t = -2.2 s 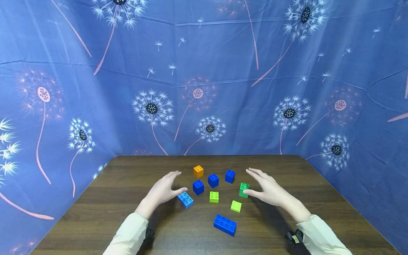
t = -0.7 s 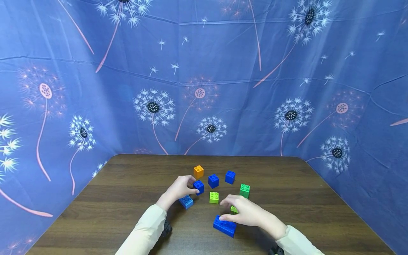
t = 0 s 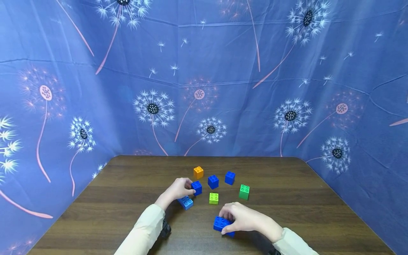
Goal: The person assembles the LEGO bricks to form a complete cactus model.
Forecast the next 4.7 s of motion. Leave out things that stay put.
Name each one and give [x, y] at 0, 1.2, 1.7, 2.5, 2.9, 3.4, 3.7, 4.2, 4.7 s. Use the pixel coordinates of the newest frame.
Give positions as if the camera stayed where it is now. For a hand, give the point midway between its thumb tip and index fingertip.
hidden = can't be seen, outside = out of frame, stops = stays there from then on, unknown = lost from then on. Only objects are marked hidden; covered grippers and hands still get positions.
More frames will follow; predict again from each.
small dark blue square brick: [196, 188] [198, 188] [204, 192] [211, 206] [213, 210] [213, 211] [213, 212] [214, 213] [214, 215]
long dark blue brick: [224, 226] [229, 214] [234, 209] [237, 202] [233, 202] [228, 203] [225, 204] [222, 206] [221, 207]
left hand: [197, 190] [201, 189] [207, 194] [213, 208] [214, 212] stops
right hand: [225, 228] [231, 217] [237, 212] [239, 205] [235, 205] [229, 205] [226, 206] [223, 208] [222, 209]

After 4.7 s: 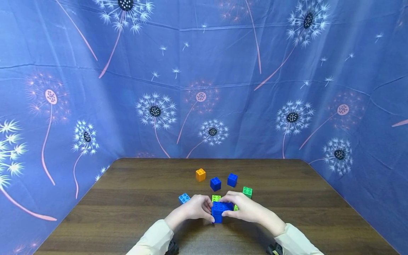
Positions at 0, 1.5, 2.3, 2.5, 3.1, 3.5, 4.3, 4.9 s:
left hand: [217, 217] [217, 217] [217, 217] [217, 217] [217, 217] [217, 217] [215, 208] [218, 201]

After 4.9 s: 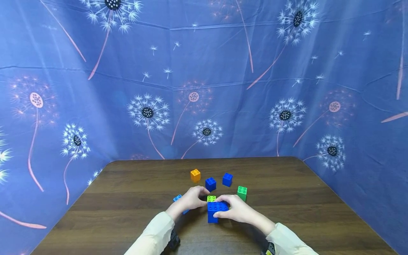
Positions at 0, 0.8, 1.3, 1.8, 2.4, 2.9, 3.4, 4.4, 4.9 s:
lime green square brick: [212, 200] [210, 200] [205, 200] [204, 199] [204, 194] [205, 192] [208, 194] [210, 197] [211, 199]
left hand: [212, 201] [211, 203] [207, 202] [207, 202] [207, 197] [207, 193] [210, 195] [213, 199] [214, 200]

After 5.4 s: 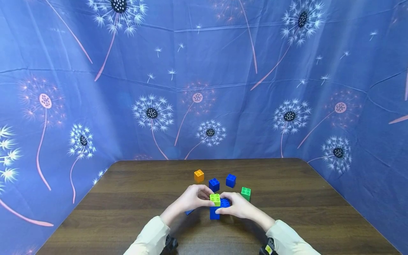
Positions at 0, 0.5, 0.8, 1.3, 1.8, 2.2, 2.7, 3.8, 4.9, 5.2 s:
long light blue brick: [189, 212] [189, 212] [189, 212] [189, 212] [189, 212] [189, 212] [189, 212] [189, 212] [188, 204] [188, 203]
left hand: [218, 202] [217, 202] [217, 202] [217, 203] [217, 203] [217, 203] [216, 204] [206, 198] [193, 204] [193, 203]

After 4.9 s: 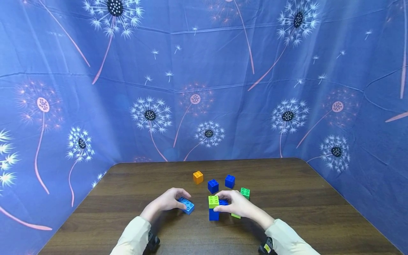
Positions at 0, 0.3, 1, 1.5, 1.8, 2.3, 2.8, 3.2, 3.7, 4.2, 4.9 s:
long light blue brick: [186, 205] [186, 205] [186, 205] [187, 205] [187, 201] [191, 196] [192, 194] [194, 193] [197, 192] [200, 191] [205, 194]
left hand: [192, 205] [192, 204] [192, 207] [192, 207] [193, 203] [198, 197] [198, 196] [199, 195] [203, 193] [205, 193] [210, 196]

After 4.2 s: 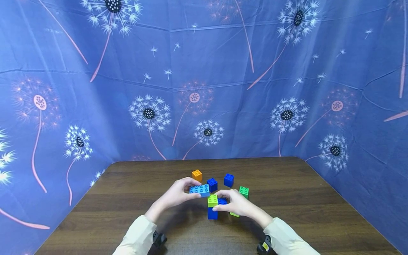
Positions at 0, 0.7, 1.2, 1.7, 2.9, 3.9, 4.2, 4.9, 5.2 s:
long light blue brick: [200, 191] [204, 193] [205, 194] stops
left hand: [204, 192] [209, 195] stops

